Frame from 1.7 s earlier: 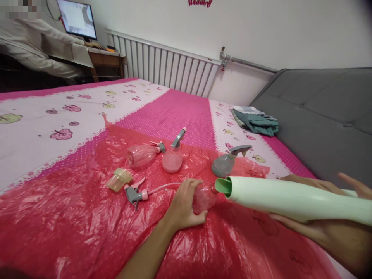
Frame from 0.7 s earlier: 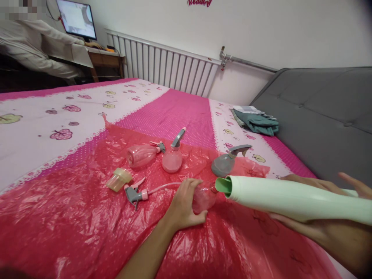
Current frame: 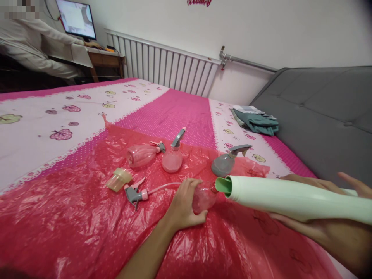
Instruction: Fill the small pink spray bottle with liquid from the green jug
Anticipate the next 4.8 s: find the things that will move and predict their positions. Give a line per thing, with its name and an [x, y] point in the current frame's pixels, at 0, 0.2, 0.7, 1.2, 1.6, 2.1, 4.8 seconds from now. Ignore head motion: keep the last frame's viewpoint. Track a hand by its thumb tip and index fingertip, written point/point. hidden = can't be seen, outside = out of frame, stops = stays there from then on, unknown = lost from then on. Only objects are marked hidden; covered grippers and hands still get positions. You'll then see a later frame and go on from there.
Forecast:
left hand: [203, 211]/[203, 184] [203, 211]/[203, 183] [203, 211]/[203, 183] [203, 211]/[203, 184] [202, 211]/[203, 183] [202, 210]/[203, 184] [205, 202]/[198, 176]

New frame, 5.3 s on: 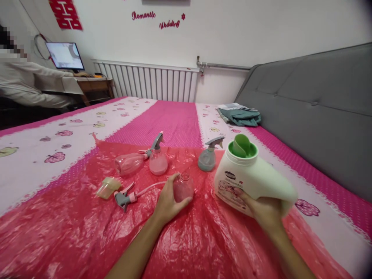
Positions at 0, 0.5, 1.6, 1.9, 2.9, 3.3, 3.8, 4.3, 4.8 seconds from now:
pale green detergent jug: [250, 180] hidden [254, 188] [253, 186] [253, 183] stops
small pink bottle without spray head: [184, 189] [185, 194] [190, 197] stops
left hand: [189, 196]/[179, 175] [191, 204]/[182, 179] [197, 209]/[188, 178] stops

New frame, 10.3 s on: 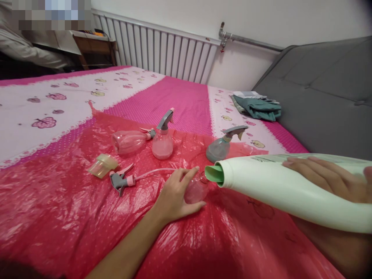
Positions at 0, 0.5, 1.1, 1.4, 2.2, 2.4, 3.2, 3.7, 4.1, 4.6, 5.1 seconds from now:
right hand: [287, 194]/[285, 163] [289, 189]/[286, 163] [290, 190]/[285, 162] [290, 193]/[285, 163] [291, 190]/[286, 163] [291, 192]/[286, 163] [293, 182]/[285, 164] [293, 186]/[287, 164] [294, 184]/[285, 162] [297, 191]/[289, 164] [293, 187]/[285, 162]

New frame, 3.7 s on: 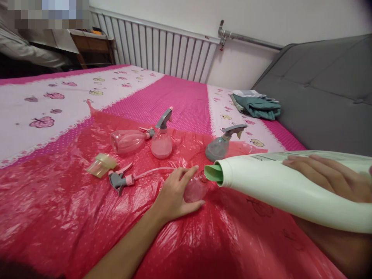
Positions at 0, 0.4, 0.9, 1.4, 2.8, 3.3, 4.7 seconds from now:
pale green detergent jug: [294, 188] [293, 188] [293, 188] [294, 188] [289, 192] [290, 176] [267, 174]
small pink bottle without spray head: [195, 189] [195, 189] [195, 189] [195, 189] [194, 188] [191, 183] [188, 179]
left hand: [201, 201]/[198, 168] [201, 201]/[198, 168] [201, 201]/[198, 168] [202, 201]/[198, 168] [201, 201]/[196, 168] [197, 194]/[187, 163] [195, 193]/[184, 162]
right hand: [292, 184]/[286, 163] [293, 182]/[284, 161] [296, 190]/[288, 162] [292, 186]/[284, 161] [278, 194]/[275, 168] [271, 182]/[284, 170] [246, 180]/[259, 178]

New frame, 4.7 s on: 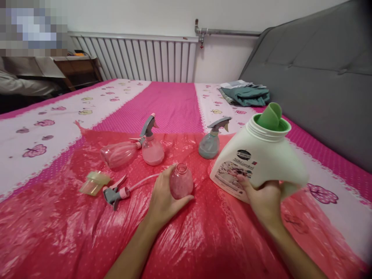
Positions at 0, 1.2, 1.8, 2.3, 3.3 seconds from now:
translucent yellow-green jug cap: [95, 183] [95, 183] [94, 182] [67, 112] [277, 117]
left hand: [191, 195]/[175, 165] [166, 187]/[159, 164] [96, 183]/[89, 179] [66, 123]/[51, 89] [305, 111]/[332, 110]
right hand: [237, 173]/[252, 169] [237, 183]/[257, 165] stops

